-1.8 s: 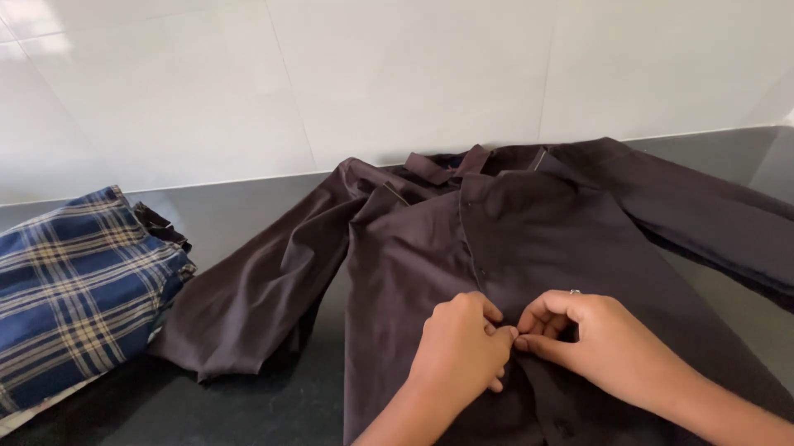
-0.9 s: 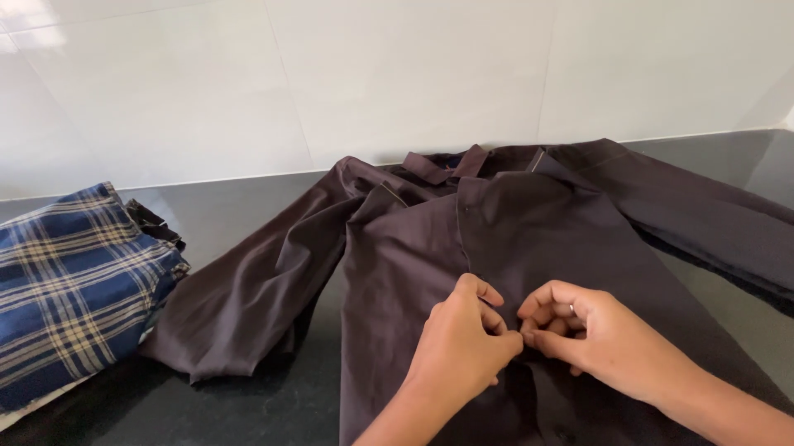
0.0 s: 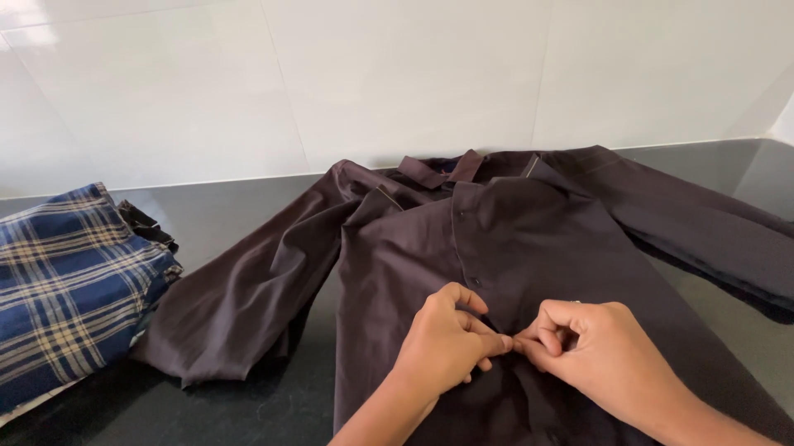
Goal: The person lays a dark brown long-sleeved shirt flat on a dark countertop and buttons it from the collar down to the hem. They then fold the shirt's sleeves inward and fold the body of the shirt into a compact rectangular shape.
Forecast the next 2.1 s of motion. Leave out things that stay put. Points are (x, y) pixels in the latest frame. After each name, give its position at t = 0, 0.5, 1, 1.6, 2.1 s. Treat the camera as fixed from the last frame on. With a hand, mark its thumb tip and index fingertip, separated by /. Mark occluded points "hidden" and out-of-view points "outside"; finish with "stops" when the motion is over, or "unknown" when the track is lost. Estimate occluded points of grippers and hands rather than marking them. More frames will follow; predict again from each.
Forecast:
dark brown long-sleeved shirt: (496, 301) (494, 302) (498, 304) (508, 313) (500, 313)
left hand: (507, 341)/(482, 312) (502, 325)/(481, 323) (561, 380)/(507, 399) (559, 435)/(536, 442) outside
right hand: (522, 349)/(570, 353) (516, 362)/(563, 352) (561, 353)/(583, 370) outside outside

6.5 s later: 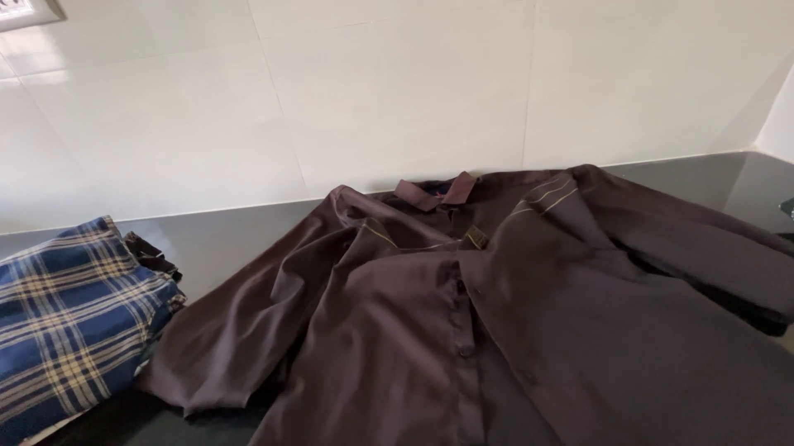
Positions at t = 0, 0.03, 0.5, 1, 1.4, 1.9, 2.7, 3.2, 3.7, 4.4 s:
dark brown long-sleeved shirt: hidden hidden hidden (489, 329) (484, 330) (473, 311) (477, 315) (482, 318) (477, 302) (483, 306)

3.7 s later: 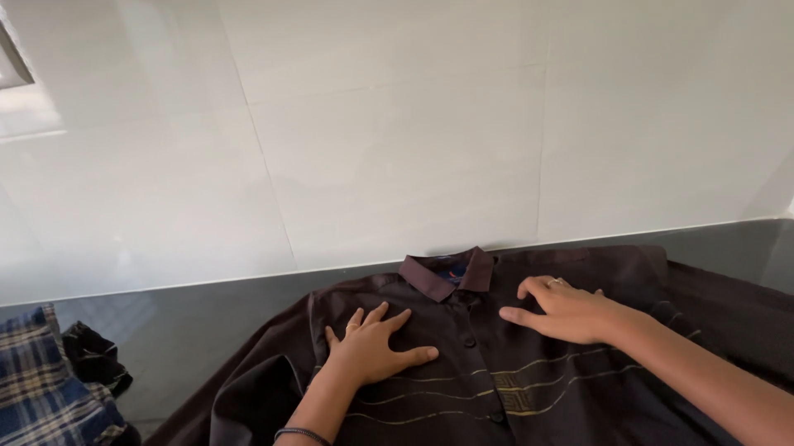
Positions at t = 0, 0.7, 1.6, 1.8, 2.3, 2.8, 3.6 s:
dark brown long-sleeved shirt: (496, 390) (502, 395) (503, 396) (500, 395) (496, 405) (496, 418) (493, 402)
left hand: (437, 357)/(407, 315) (439, 338)/(405, 306) (438, 329)/(407, 301) (438, 327)/(407, 297) (445, 343)/(423, 323) (445, 374)/(416, 334) (428, 347)/(395, 317)
right hand: (507, 315)/(523, 296) (505, 307)/(524, 288) (507, 306)/(523, 284) (507, 305)/(524, 284) (513, 320)/(515, 293) (544, 357)/(539, 318) (545, 323)/(547, 287)

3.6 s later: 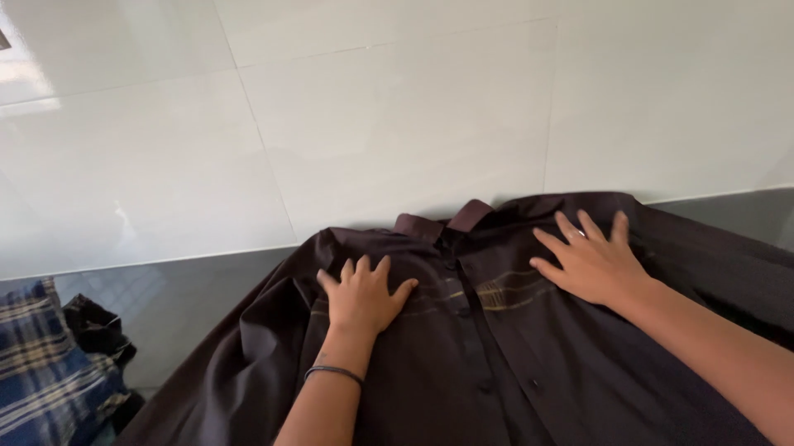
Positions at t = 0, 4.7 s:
dark brown long-sleeved shirt: (484, 347) (469, 363)
left hand: (418, 289)/(387, 265) outside
right hand: (534, 267)/(538, 234) outside/(590, 403)

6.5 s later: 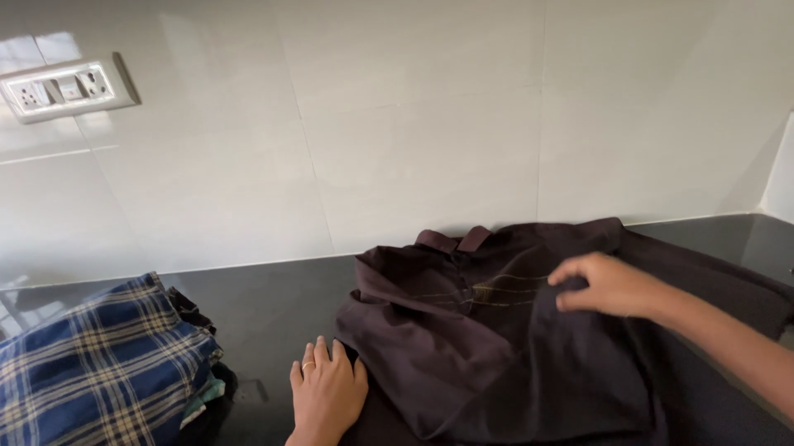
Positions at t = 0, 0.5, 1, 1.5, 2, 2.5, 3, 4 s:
dark brown long-sleeved shirt: (506, 347) (511, 357) (502, 344) (496, 335) (492, 334) (491, 331) (495, 330) (463, 329)
left hand: (358, 364)/(332, 343) (355, 352)/(330, 333) (347, 351)/(365, 313) (348, 345)/(361, 325) (344, 355)/(360, 322) (337, 360)/(357, 334) (349, 349)/(368, 333) (337, 348)/(350, 335)
right hand: (557, 302)/(558, 280) (775, 433)/(766, 423) (403, 311)/(402, 289) (425, 278)/(426, 280) (380, 281)/(378, 281) (397, 247)/(406, 252) (407, 256)/(407, 245) (435, 208)/(432, 210)

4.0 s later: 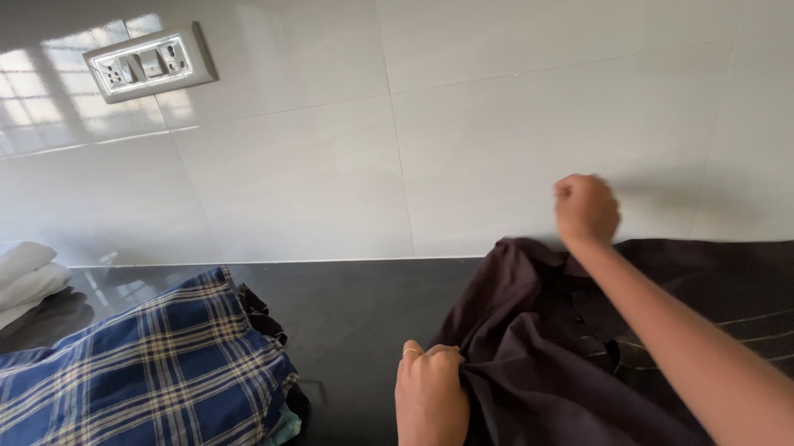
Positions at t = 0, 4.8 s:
dark brown long-sleeved shirt: (620, 369) outside
right hand: (555, 203)/(550, 205) outside

